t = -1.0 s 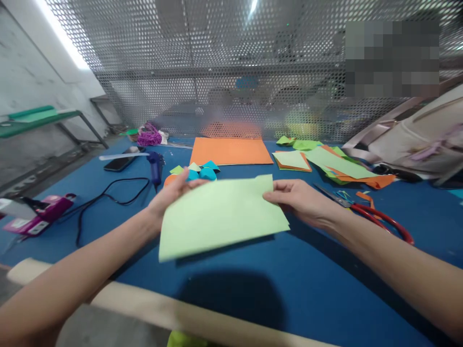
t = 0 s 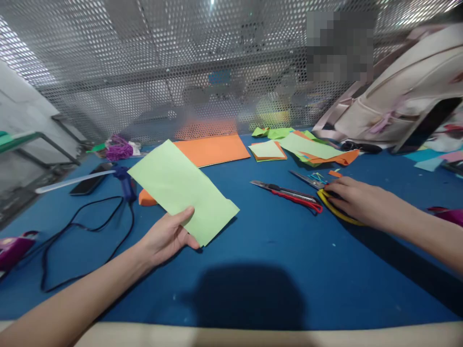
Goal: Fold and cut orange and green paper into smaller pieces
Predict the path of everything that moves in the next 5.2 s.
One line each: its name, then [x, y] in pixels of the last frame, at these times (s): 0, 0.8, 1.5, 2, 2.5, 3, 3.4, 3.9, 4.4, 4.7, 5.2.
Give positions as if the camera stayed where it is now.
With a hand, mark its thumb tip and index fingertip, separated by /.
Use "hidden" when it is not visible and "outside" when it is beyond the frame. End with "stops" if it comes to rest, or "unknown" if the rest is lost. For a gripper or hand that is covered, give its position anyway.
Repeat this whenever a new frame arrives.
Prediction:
light green paper sheets: [184, 191] [179, 191] [180, 193] [181, 194] [182, 195] [182, 195] [181, 196] [169, 187] [162, 181] [160, 180] [171, 186]
red and yellow handled scissors: hidden hidden [283, 230] [283, 230] [283, 230] [283, 231] [293, 209] [325, 189] [328, 193] stops
left hand: [195, 210]/[202, 203] [191, 210]/[192, 193] [191, 210]/[196, 196] [192, 211]/[197, 199] [192, 212]/[198, 199] [193, 211]/[197, 198] [192, 211]/[196, 198] [183, 206]/[184, 188] [177, 202]/[179, 184] [176, 202]/[179, 184] [190, 210]/[192, 192]

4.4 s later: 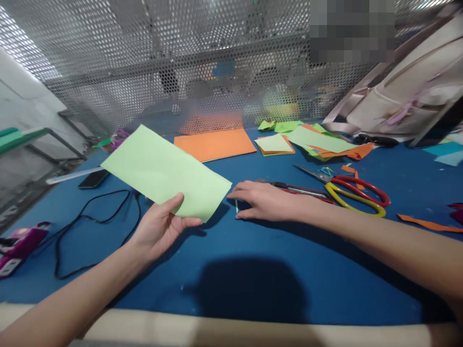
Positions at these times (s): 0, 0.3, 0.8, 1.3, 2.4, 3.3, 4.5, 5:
light green paper sheets: [168, 174] [166, 173] [177, 180] [197, 193] [220, 220] [215, 212] [220, 207] [222, 204]
left hand: [184, 195]/[185, 178] [182, 195]/[185, 178] [196, 204]/[198, 186] [208, 211]/[214, 200] [208, 213]/[211, 214] [204, 210]/[204, 208] [196, 196]/[209, 194] [208, 211]/[211, 202]
right hand: [237, 214]/[229, 202] [242, 200]/[240, 207] [340, 150]/[352, 157] [221, 195]/[224, 193] [222, 195]/[219, 192] [221, 205]/[220, 200] [235, 190]/[230, 191] [237, 189]/[231, 192]

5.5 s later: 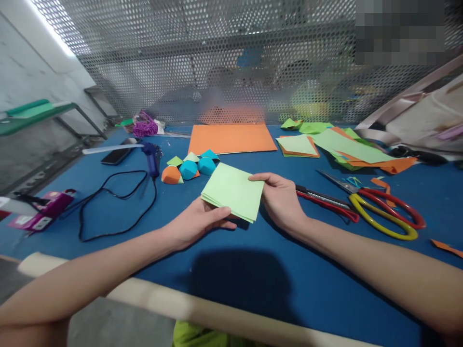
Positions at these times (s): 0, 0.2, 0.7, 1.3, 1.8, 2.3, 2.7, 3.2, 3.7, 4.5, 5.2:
left hand: [234, 209]/[237, 193] [228, 204]/[236, 193] [223, 205]/[231, 199] [221, 199]/[231, 192] [221, 198]/[228, 190] [224, 195]/[229, 192] [224, 193]/[229, 194] [229, 197]/[235, 196] [231, 199]/[236, 196] [228, 197]/[231, 186] [227, 197]/[232, 188]
right hand: [252, 183]/[249, 180] [253, 184]/[249, 181] [246, 184]/[237, 179] [237, 198]/[229, 193] [236, 196]/[231, 189] [236, 196]/[232, 193] [235, 197]/[234, 194] [233, 198]/[234, 189] [234, 192]/[239, 189] [239, 188]/[245, 194] [239, 188]/[245, 195]

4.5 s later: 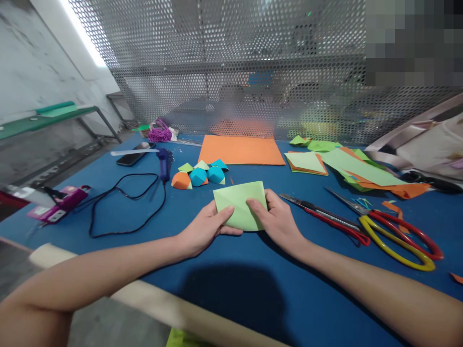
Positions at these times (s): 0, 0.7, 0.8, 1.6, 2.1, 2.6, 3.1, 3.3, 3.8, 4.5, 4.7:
light green paper sheets: [241, 205] [240, 207] [240, 207] [243, 208] [247, 203] [242, 213] [233, 223] [239, 220] [240, 220] [242, 224] [242, 224]
left hand: [237, 206]/[240, 196] [235, 206]/[241, 198] [236, 206]/[242, 199] [236, 207]/[234, 212] [232, 203]/[225, 197] [227, 208]/[223, 211] [225, 211]/[219, 213] [223, 210]/[220, 208] [220, 208]/[219, 210] [219, 206]/[217, 214] [218, 209]/[218, 210]
right hand: [249, 198]/[253, 205] [248, 199]/[253, 206] [248, 198]/[253, 206] [245, 194]/[243, 196] [244, 197]/[245, 201] [245, 192]/[243, 206] [248, 202]/[250, 212] [251, 200]/[253, 210] stops

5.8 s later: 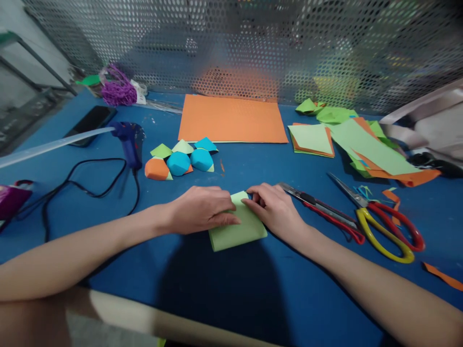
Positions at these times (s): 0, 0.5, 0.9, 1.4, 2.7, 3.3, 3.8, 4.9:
left hand: [237, 222]/[229, 216] [224, 228]/[229, 217] [224, 227]/[229, 216] [225, 226]/[229, 214] [223, 215]/[225, 217] [222, 215]/[225, 218] [221, 217]/[227, 215] [223, 253]/[225, 217]
right hand: [245, 198]/[246, 198] [248, 209]/[243, 194] [260, 218]/[251, 208] [242, 206]/[235, 198] [237, 283]/[212, 248] [241, 302]/[211, 252] [249, 321]/[212, 258] [260, 319]/[233, 257]

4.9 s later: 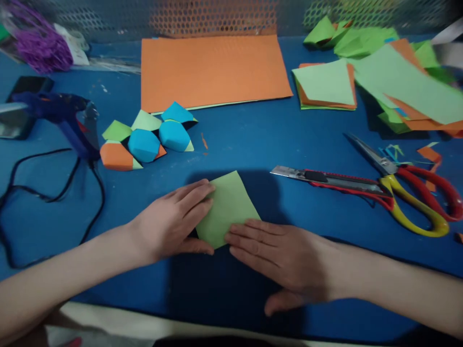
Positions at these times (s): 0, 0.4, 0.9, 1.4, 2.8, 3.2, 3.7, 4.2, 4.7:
light green paper sheets: [224, 209] [226, 210] [222, 215] [218, 219] [209, 218] [193, 171] [204, 182] [204, 179] [201, 170]
left hand: [214, 249]/[213, 207] [211, 251]/[214, 209] [191, 200]/[197, 183] [194, 208]/[204, 189] [194, 217]/[197, 183] [184, 177]/[198, 167] [200, 182]/[209, 171] [199, 189]/[212, 183] [200, 179]/[212, 168]
right hand: [257, 321]/[224, 254] [264, 314]/[231, 255] [259, 229]/[246, 203] [246, 217]/[240, 185] [230, 202]/[228, 205] [207, 169]/[211, 141] [217, 147]/[218, 156] [226, 136]/[214, 148] [216, 148]/[210, 161]

